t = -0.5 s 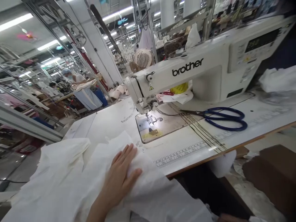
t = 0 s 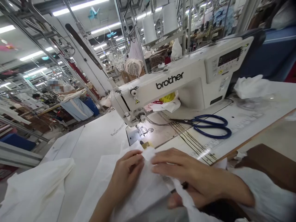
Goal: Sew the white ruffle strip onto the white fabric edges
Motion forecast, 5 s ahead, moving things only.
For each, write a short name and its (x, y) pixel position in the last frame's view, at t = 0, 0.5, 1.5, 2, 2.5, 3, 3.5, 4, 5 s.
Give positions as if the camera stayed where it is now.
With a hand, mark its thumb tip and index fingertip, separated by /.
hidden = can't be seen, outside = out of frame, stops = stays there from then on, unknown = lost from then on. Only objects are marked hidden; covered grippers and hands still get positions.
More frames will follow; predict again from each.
white fabric panel: (134, 196) (127, 165) (129, 164) (128, 167) (128, 170) (130, 165) (133, 160) (134, 160) (133, 157)
white ruffle strip: (184, 196) (152, 166) (152, 159) (154, 162) (146, 167) (147, 164) (150, 161) (148, 160) (147, 156)
left hand: (141, 160)/(144, 163) (133, 136)/(134, 145) (129, 137)/(128, 144) (127, 139)/(125, 133) (131, 138)/(131, 140) (136, 136)/(137, 139) (136, 136)/(135, 141) (135, 137)/(134, 139) (133, 136)/(135, 140)
right hand: (170, 207)/(153, 173) (154, 157)/(138, 153) (150, 146)/(141, 145) (149, 145)/(141, 144) (144, 154)/(140, 155) (148, 154)/(149, 156) (148, 148)/(149, 153) (153, 155)/(144, 150) (149, 147)/(143, 141)

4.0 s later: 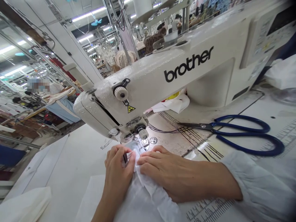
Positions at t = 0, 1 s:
white fabric panel: (133, 204) (132, 190)
white ruffle strip: (155, 192) (152, 181)
right hand: (161, 184)/(147, 177) (153, 171)/(145, 161)

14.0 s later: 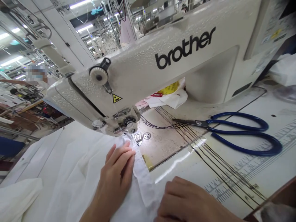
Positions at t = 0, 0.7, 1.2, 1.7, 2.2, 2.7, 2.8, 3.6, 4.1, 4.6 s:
white fabric panel: (86, 179) (84, 179) (86, 177) (84, 176) (75, 171) (84, 179) (71, 180) (87, 177) (83, 168) (81, 163)
white ruffle strip: (144, 182) (143, 184) (140, 179) (141, 182) (146, 181) (147, 187) (151, 187) (143, 190) (138, 173) (136, 174)
left hand: (130, 160)/(137, 153) (132, 168)/(137, 159) (125, 146)/(130, 144) (130, 163)/(137, 156) (110, 174)/(113, 158) (105, 162)/(113, 152) (116, 167)/(123, 155) (143, 195)/(142, 171) (131, 171)/(135, 156) (128, 158)/(133, 147)
right hand: (155, 205)/(164, 221) (152, 203)/(152, 207) (144, 171)/(143, 176) (145, 176)/(142, 175) (142, 162)/(139, 163) (152, 172)/(136, 163) (153, 174)/(136, 163) (152, 180)/(141, 183) (152, 178)/(145, 183) (147, 166)/(139, 168)

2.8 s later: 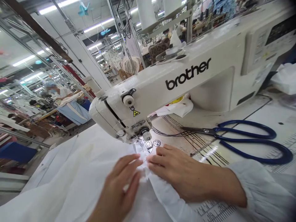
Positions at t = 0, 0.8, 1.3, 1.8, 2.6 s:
white fabric panel: (95, 182) (108, 180) (104, 172) (103, 167) (104, 176)
white ruffle strip: (164, 192) (158, 195) (152, 179) (150, 179) (159, 186)
left hand: (131, 173)/(137, 161) (157, 201)/(155, 177) (144, 177)/(148, 162) (140, 164)/(145, 154) (141, 158)/(144, 154)
right hand: (166, 180)/(149, 169) (166, 186)/(156, 187) (167, 182)/(160, 188) (160, 171)/(152, 173) (158, 172)/(149, 171)

